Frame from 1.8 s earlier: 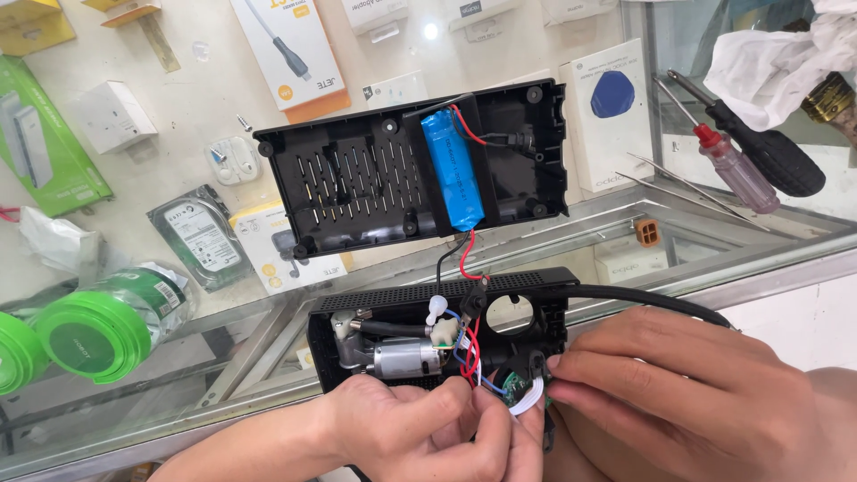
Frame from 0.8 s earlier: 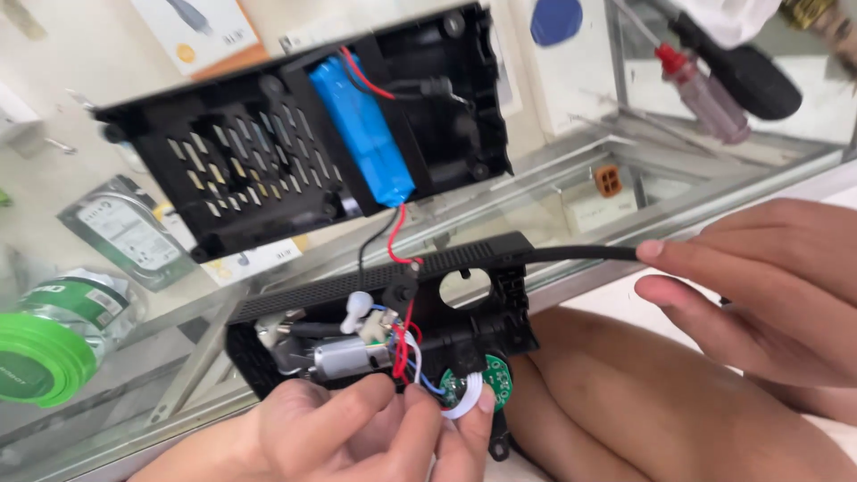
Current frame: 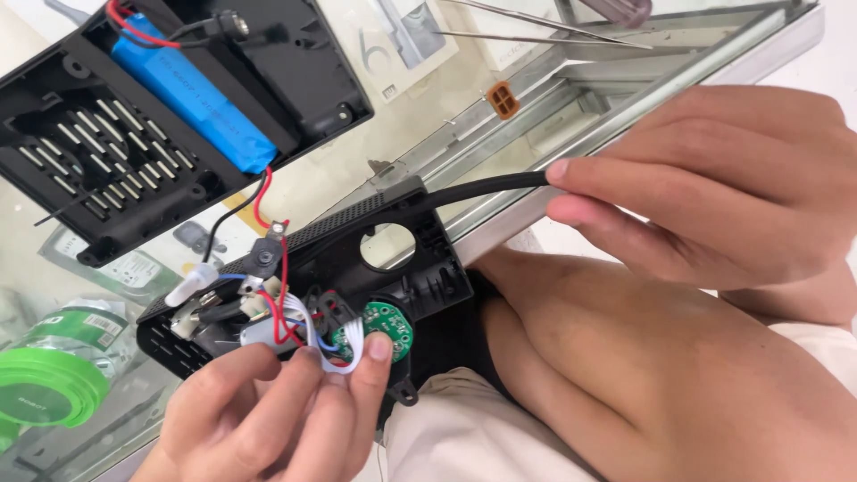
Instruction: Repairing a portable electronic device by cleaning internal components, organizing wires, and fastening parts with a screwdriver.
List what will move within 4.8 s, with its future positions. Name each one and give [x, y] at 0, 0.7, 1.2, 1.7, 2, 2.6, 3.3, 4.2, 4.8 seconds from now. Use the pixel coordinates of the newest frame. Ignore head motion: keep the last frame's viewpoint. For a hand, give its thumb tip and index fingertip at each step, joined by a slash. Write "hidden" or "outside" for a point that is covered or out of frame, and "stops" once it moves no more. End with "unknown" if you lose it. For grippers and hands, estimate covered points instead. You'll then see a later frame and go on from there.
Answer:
round green circuit board with ribbon cable: [375, 333] [371, 338] [340, 361] [325, 359] [300, 335] [334, 312] [330, 314] [317, 312] [309, 315]
left hand: [381, 334]/[333, 391] [376, 333]/[362, 379] [353, 370]/[344, 387] [342, 373]/[327, 391] [305, 369]/[313, 366] [330, 328]/[334, 333] [321, 331]/[328, 339] [320, 327]/[314, 342] [302, 334]/[308, 347]
right hand: [551, 198]/[565, 169] [614, 25]/[583, 22] [421, 142]/[452, 123] [410, 123]/[432, 126] [418, 150]/[425, 133] [402, 309]/[377, 296] [392, 355]/[370, 311] [428, 391]/[370, 326] [665, 91]/[634, 12]

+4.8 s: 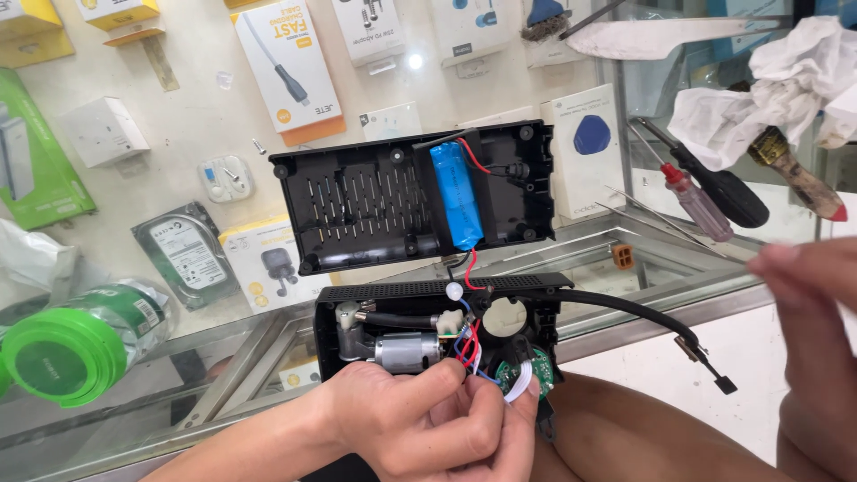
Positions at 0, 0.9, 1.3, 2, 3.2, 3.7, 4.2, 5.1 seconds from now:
red and clear handled screwdriver: [687, 191] [693, 193] [686, 181] [820, 296] [678, 416] [674, 420] [660, 432] [654, 430]
left hand: [516, 384]/[520, 395] [538, 400]/[544, 396] [533, 402]/[536, 394] [533, 388]/[530, 396] [515, 394]/[523, 402] [515, 394]/[521, 403] [516, 403]/[517, 407] [513, 417]/[508, 410]
right hand: [770, 306]/[757, 258] [691, 197]/[730, 202] [695, 182]/[712, 177] outside/[827, 271] [747, 421]/[660, 395] [721, 444]/[663, 403] [670, 432]/[658, 435] [658, 427]/[671, 435]

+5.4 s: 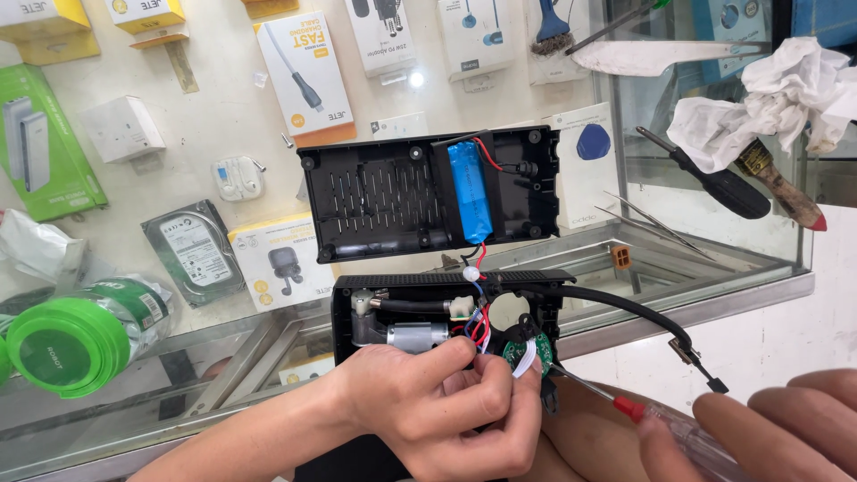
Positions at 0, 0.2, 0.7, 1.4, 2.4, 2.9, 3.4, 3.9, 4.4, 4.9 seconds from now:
red and clear handled screwdriver: [656, 420] [637, 410] [653, 417] [649, 417] [643, 419] [648, 419] [711, 408] [726, 266] [699, 296] [688, 273]
round green circuit board with ribbon cable: [526, 353] [526, 354] [526, 354] [526, 356] [528, 359] [530, 360] [535, 365] [542, 369] [540, 376] [543, 379]
left hand: [523, 387]/[521, 384] [523, 394]/[519, 384] [522, 385]/[519, 384] [521, 384]/[520, 386] [526, 385]/[524, 388] [525, 378]/[527, 390] [538, 373]/[521, 390] [546, 377]/[530, 390] [533, 383]/[527, 398] [528, 401]/[530, 398]
right hand: [668, 412]/[693, 435] [652, 436]/[673, 418] [663, 418]/[714, 427] [667, 435]/[684, 427] [656, 452]/[675, 416] [636, 453]/[732, 470] [728, 424]/[781, 425] [736, 278]/[727, 248] [706, 300]/[697, 282] [683, 276]/[686, 259]

